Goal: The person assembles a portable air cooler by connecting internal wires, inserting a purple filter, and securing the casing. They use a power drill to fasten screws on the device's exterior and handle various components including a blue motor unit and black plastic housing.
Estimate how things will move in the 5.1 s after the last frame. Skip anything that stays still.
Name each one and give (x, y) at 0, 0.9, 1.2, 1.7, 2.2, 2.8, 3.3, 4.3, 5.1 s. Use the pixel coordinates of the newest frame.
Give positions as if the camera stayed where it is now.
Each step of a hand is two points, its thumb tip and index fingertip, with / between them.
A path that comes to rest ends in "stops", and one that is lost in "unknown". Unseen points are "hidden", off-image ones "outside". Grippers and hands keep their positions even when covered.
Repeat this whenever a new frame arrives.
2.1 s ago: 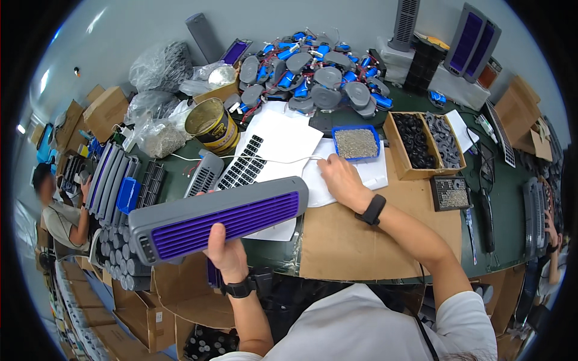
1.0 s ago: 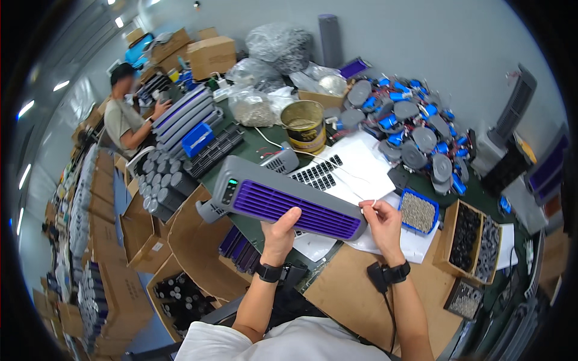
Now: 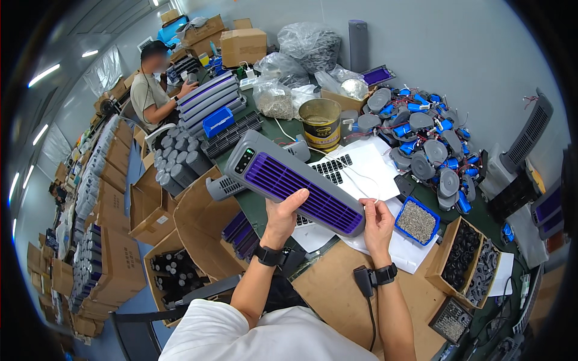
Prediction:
gray air cooler with purple grille: (296, 186) (294, 186) (303, 187) (300, 192) (299, 190) (300, 191) (299, 192) (295, 200) (363, 249)
left hand: (304, 191)/(297, 173) (304, 192)/(297, 174) (318, 195)/(306, 176) (318, 199)/(307, 182) (319, 199)/(306, 180) (321, 198)/(309, 181) (321, 200)/(308, 181) (302, 210)/(291, 191) (348, 261)/(350, 208)
right hand: (369, 202)/(362, 204) (368, 201)/(361, 203) (374, 202)/(365, 202) (373, 199)/(365, 202) (373, 199)/(365, 203) (374, 198)/(366, 203) (374, 198)/(365, 203) (384, 198)/(386, 192) (419, 296)/(413, 279)

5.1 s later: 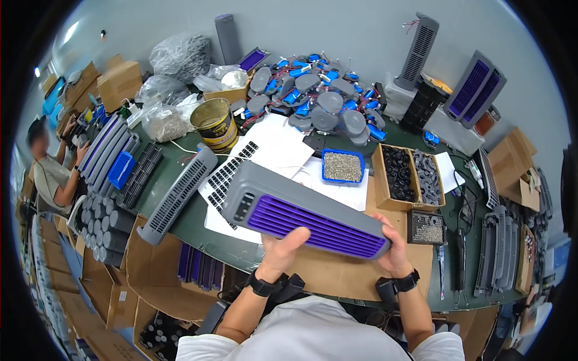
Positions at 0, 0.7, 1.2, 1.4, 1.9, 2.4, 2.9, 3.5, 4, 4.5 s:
gray air cooler with purple grille: (309, 213) (329, 226) (328, 228) (328, 228) (329, 227) (324, 229) (316, 244) (353, 243) stops
left hand: (303, 229)/(277, 184) (301, 216)/(265, 189) (302, 216)/(266, 189) (301, 216)/(266, 189) (300, 217)/(266, 189) (297, 225)/(264, 191) (286, 240)/(276, 205) (317, 209)/(318, 198) (332, 171)/(330, 165) (326, 160)/(330, 156)
right hand: (384, 225)/(369, 215) (398, 237)/(384, 232) stops

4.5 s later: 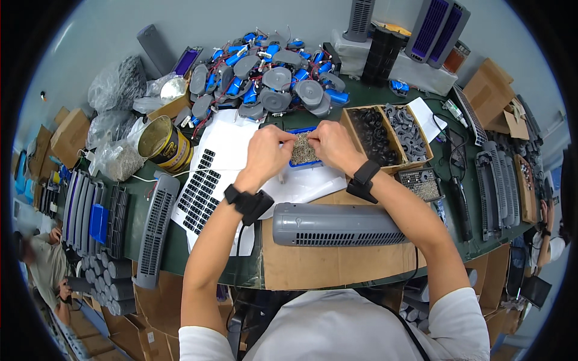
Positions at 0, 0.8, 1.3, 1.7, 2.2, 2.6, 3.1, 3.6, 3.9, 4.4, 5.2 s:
left hand: (288, 144)/(291, 139) (288, 250)/(286, 246) (291, 247)/(288, 246) (288, 239)/(280, 240) (298, 150)/(298, 142) (299, 147)/(299, 144) (298, 144)/(296, 140) (318, 243)/(325, 237) (339, 251)/(341, 248) (347, 247)/(343, 251) (293, 150)/(285, 141)
right hand: (312, 143)/(311, 138) (296, 193)/(291, 191) (298, 200)/(293, 193) (301, 189)/(292, 184) (315, 144)/(314, 143) (315, 139)/(309, 136) (316, 144)/(314, 139) (355, 200)/(350, 198) (359, 201)/(352, 197) (359, 205)/(347, 196) (316, 145)/(316, 139)

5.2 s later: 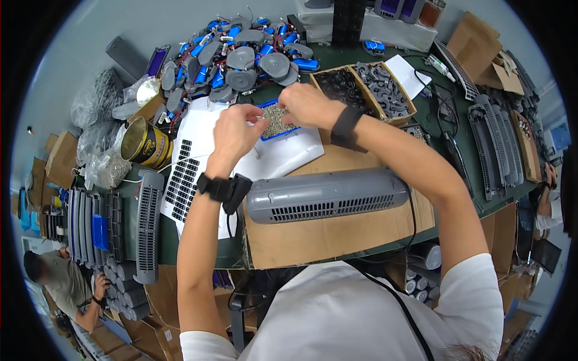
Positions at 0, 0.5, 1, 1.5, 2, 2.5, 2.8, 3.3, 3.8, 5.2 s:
black corded electric screwdriver: (457, 159) (457, 159) (457, 159) (457, 159) (457, 159) (457, 159) (458, 161) (487, 182) (454, 186) (385, 214)
left hand: (266, 124)/(258, 117) (271, 120)/(270, 116) (259, 116)/(257, 110) (381, 156)/(377, 151) (376, 159)/(371, 158) (378, 167)/(375, 167) (375, 188)/(373, 165) (358, 214)/(368, 164) (360, 206)/(378, 162) (298, 218)/(318, 178)
right hand: (291, 116)/(291, 110) (296, 107)/(292, 106) (406, 197)/(404, 191) (392, 208)/(399, 205) (388, 208)/(399, 201) (390, 210)/(400, 200) (453, 161)/(464, 149) (516, 188)/(486, 144) (485, 203)/(438, 157) (445, 242)/(374, 177)

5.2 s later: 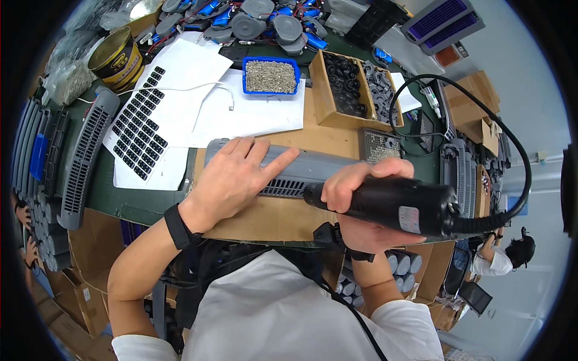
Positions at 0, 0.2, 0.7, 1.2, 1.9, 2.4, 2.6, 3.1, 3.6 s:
gray air cooler with purple grille: (294, 175) (292, 176) (294, 173) (286, 173) (298, 170) (275, 189) (276, 190) stops
black corded electric screwdriver: (388, 204) (375, 198) (366, 201) (277, 188) (246, 201) (427, 153) (415, 145) (413, 160) (411, 136)
left hand: (252, 189)/(293, 150) (254, 192)/(292, 151) (257, 185)/(292, 151) (224, 190)/(246, 145) (223, 189)/(243, 148) (257, 211)/(282, 161) (272, 215)/(293, 167) stops
right hand: (433, 247)/(376, 163) (422, 233)/(355, 165) (378, 228)/(354, 171) (369, 233)/(261, 134) (221, 205)/(219, 162) (477, 175)/(435, 120) (464, 163)/(410, 121) (461, 181)/(397, 145) (458, 156)/(388, 121)

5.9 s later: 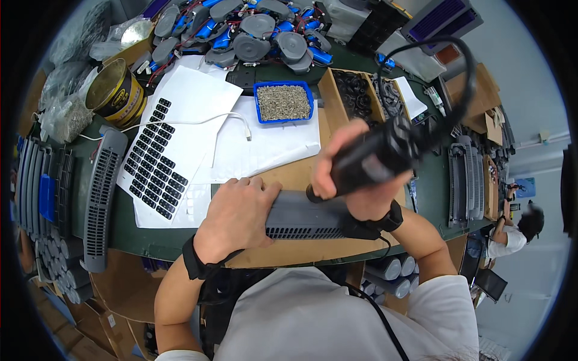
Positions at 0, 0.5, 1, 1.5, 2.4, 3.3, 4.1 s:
gray air cooler with purple grille: (294, 216) (294, 215) (297, 213) (295, 219) (309, 212) (332, 201) (373, 224)
black corded electric screwdriver: (366, 161) (366, 170) (263, 106) (228, 152) (441, 146) (439, 188) (439, 188)
left hand: (266, 240)/(273, 189) (267, 242)/(274, 185) (255, 235)/(235, 171) (254, 239)/(243, 192) (246, 242)/(228, 171) (246, 171)/(259, 171) (279, 172)/(298, 181)
right hand: (412, 163)/(328, 145) (419, 176)/(324, 161) (352, 98)/(225, 95) (244, 171)/(214, 162) (435, 149)/(448, 142) (402, 202)/(397, 177) (442, 223)/(437, 212)

